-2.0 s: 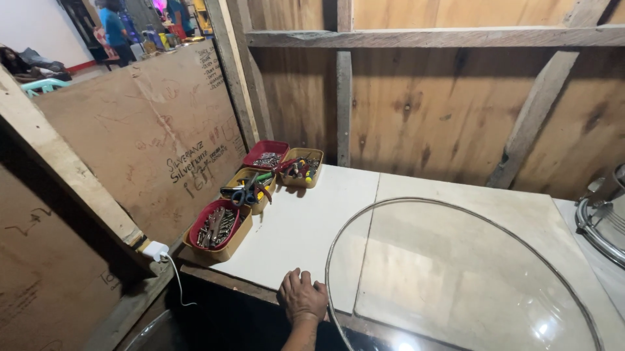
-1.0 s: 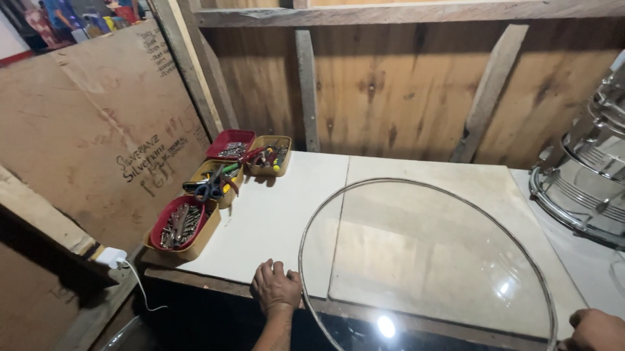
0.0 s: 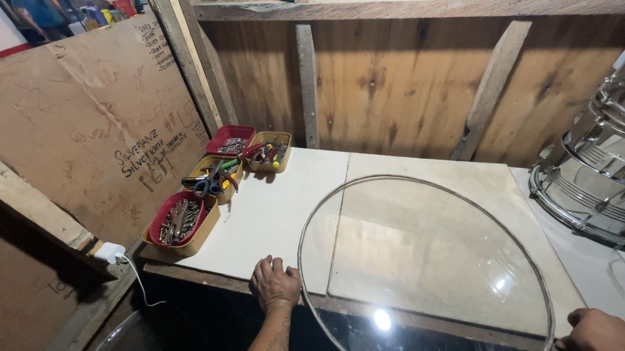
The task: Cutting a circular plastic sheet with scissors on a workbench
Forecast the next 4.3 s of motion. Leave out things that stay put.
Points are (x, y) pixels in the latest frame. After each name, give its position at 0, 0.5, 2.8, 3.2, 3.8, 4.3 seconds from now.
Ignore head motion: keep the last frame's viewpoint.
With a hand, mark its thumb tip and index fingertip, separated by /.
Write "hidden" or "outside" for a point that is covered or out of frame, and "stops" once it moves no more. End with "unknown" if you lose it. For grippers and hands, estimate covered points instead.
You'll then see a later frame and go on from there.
left hand: (289, 269)/(281, 262) (289, 269)/(280, 262) (279, 255)/(265, 277) (338, 341)/(339, 343) (336, 321)/(340, 322) (325, 304)/(331, 315)

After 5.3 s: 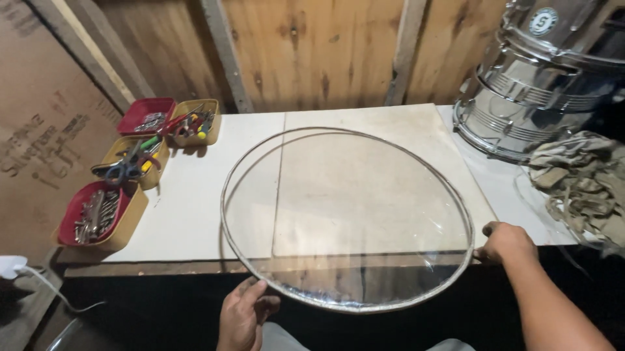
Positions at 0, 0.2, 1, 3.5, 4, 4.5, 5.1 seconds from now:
clear round plastic drumhead with thin metal rim: (347, 218) (346, 224) (343, 191) (335, 198) stops
dark grey drum hoop: hidden hidden hidden (348, 325) (369, 248) (418, 61) (377, 156)
left hand: (264, 281)/(266, 280) (265, 288)/(269, 284) (269, 231)/(260, 225) (175, 350)/outside (245, 281)/(249, 281) (203, 207)/(252, 188) (267, 175)/(255, 166)
right hand: (474, 255)/(486, 233) (475, 255)/(487, 234) (408, 295)/(410, 289) (344, 280)/(343, 276) unknown

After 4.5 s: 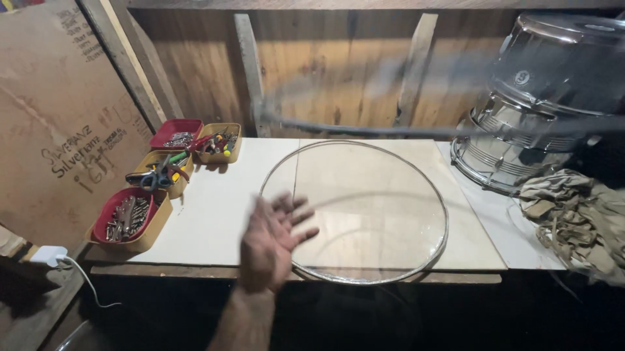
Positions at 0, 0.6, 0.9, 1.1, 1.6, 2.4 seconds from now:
dark grey drum hoop: (449, 95) (400, 172) (374, 177) (366, 189) (351, 209) (350, 217)
left hand: (258, 202)/(292, 194) (300, 186)/(287, 179) (303, 191)/(289, 185) (296, 206)/(288, 204) (270, 232)/(260, 226) (268, 248)/(256, 238)
right hand: (519, 136)/(505, 136) (417, 224)/(407, 212) (393, 227)/(384, 217) (378, 243)/(372, 229) (376, 279)/(368, 268) (380, 293)/(376, 284)

